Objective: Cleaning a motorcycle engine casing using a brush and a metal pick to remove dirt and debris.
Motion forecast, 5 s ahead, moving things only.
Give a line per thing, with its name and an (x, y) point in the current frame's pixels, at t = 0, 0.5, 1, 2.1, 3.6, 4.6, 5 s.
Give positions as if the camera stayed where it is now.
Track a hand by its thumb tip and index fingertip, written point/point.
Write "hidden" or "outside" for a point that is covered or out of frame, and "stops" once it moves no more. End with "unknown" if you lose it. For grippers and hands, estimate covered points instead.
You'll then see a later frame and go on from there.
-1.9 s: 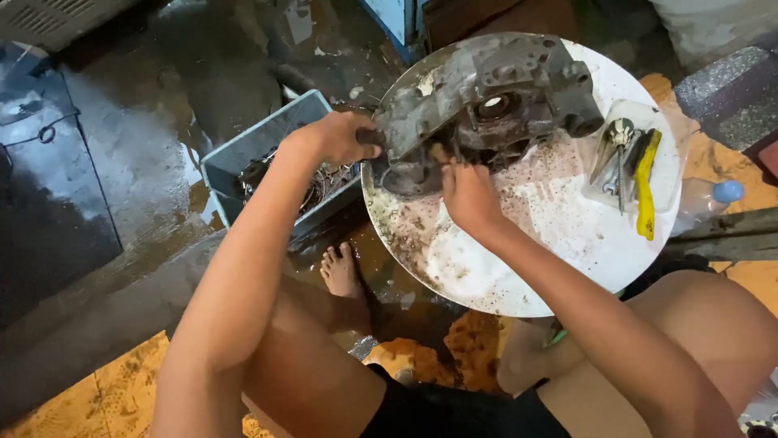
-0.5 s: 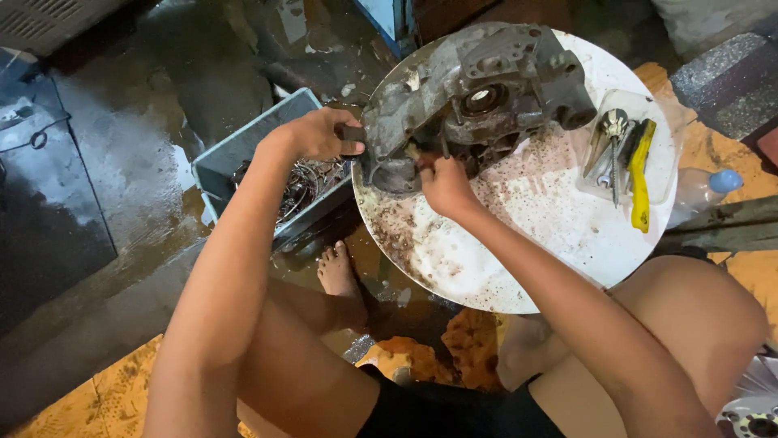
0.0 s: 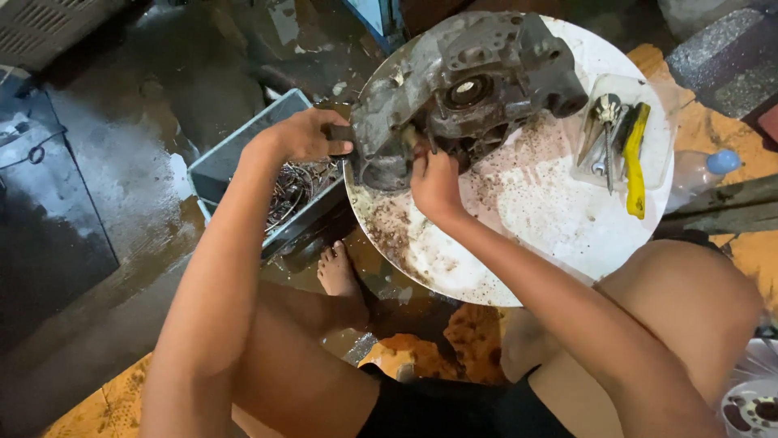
paintbrush with black-tipped handle: (419, 148) (417, 151) (410, 162) (425, 145) (429, 154) (432, 152) (417, 159)
right hand: (425, 156)/(418, 174) (417, 159)/(421, 181) (413, 166)/(414, 188) (430, 151)/(426, 172) (429, 175)/(429, 182) (435, 158)/(432, 160) (419, 163)/(418, 169)

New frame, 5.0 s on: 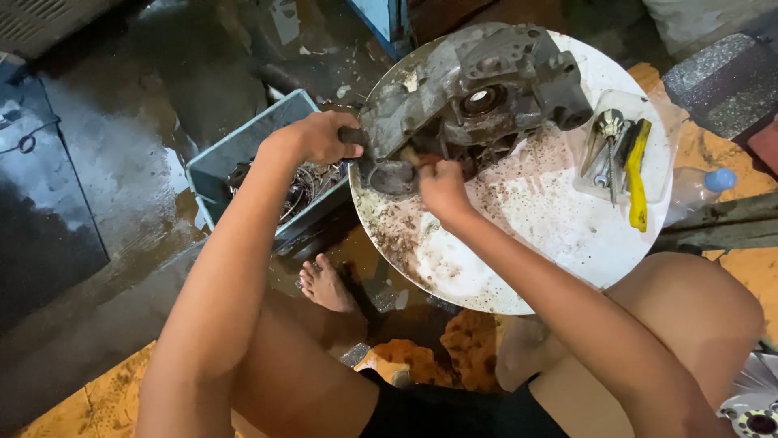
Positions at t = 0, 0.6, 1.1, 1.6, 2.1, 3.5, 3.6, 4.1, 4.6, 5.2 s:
paintbrush with black-tipped handle: (422, 164) (431, 160) (424, 172) (444, 161) (418, 196) (417, 189) (413, 182) (416, 195) (433, 175) (419, 183)
right hand: (425, 169)/(423, 174) (440, 163)/(437, 181) (432, 171)/(427, 173) (437, 179)/(445, 190) (410, 195)/(404, 187) (410, 185)/(395, 183) (416, 185)/(401, 186) (410, 196)/(400, 197) (428, 172)/(424, 177) (427, 190)/(409, 186)

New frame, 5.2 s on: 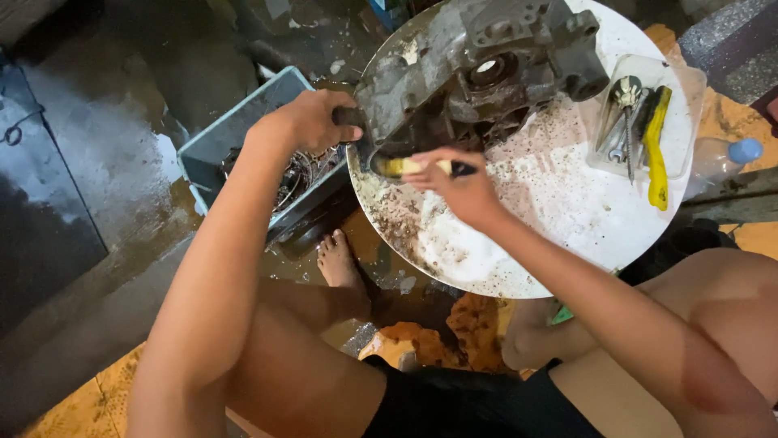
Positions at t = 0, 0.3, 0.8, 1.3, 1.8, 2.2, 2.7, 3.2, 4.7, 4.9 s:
paintbrush with black-tipped handle: (423, 167) (421, 178) (421, 208) (421, 209) (429, 190) (449, 185) (454, 177) (458, 179) (528, 182) (528, 184)
right hand: (432, 174)/(412, 170) (411, 176)/(399, 175) (416, 215)/(417, 211) (422, 218)/(420, 215) (430, 202)/(429, 198) (453, 204)/(448, 194) (449, 195)/(453, 185) (447, 194)/(455, 188) (531, 170)/(514, 169) (529, 177)/(514, 176)

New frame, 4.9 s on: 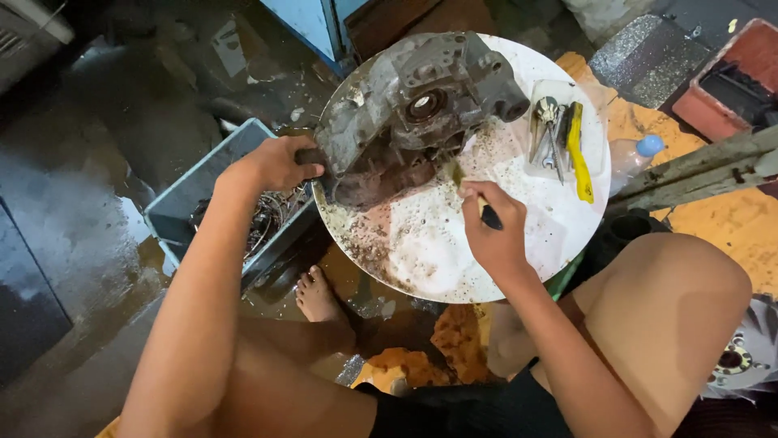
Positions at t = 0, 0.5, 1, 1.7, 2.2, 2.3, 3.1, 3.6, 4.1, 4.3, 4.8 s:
paintbrush with black-tipped handle: (472, 195) (494, 181) (501, 178) (486, 182) (467, 183) (476, 180) (484, 186) (484, 178) stops
right hand: (471, 188)/(460, 190) (505, 180)/(489, 177) (514, 177)/(502, 172) (497, 184)/(486, 176) (469, 190)/(456, 183) (484, 183)/(470, 178) (496, 185)/(475, 179) (493, 187)/(477, 180) (499, 178)/(482, 174) (494, 187)/(478, 180) (495, 177)/(478, 172)

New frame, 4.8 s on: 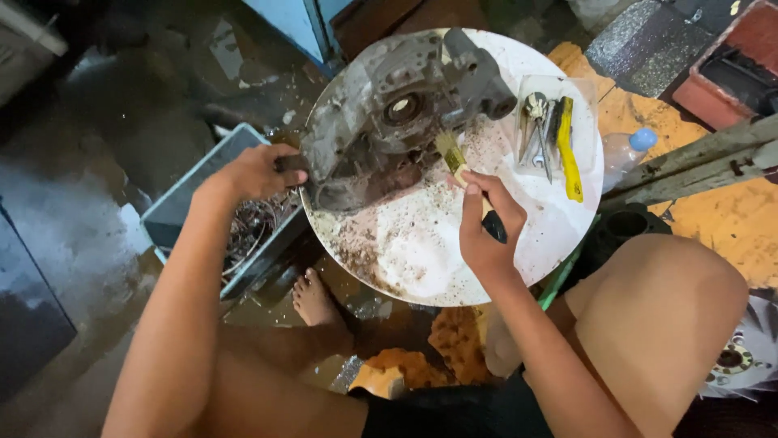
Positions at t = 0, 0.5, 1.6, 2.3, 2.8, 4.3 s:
paintbrush with black-tipped handle: (467, 181) (465, 181) (463, 175) (456, 181) (458, 189) (490, 149)
right hand: (476, 181)/(459, 176) (475, 187)/(458, 182) (456, 169)/(450, 160) (459, 183)/(444, 186) (456, 183)/(442, 192) (499, 157)/(485, 151)

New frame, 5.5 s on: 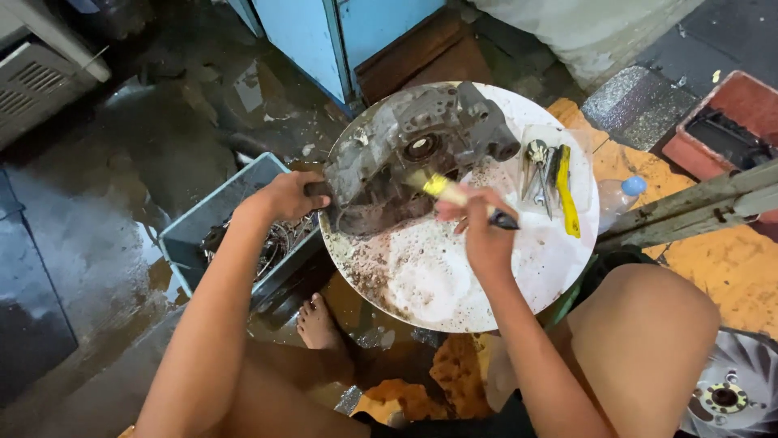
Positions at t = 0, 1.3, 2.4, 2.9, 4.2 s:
paintbrush with black-tipped handle: (459, 197) (455, 184) (489, 209) (558, 198) (558, 198)
left hand: (329, 198)/(322, 181) (330, 197)/(323, 181) (382, 187)/(366, 161) (377, 189)/(360, 167) (373, 184)/(359, 171)
right hand: (473, 199)/(461, 200) (458, 184)/(448, 169) (486, 201)/(485, 194) (584, 179)/(604, 147) (537, 142)/(554, 123)

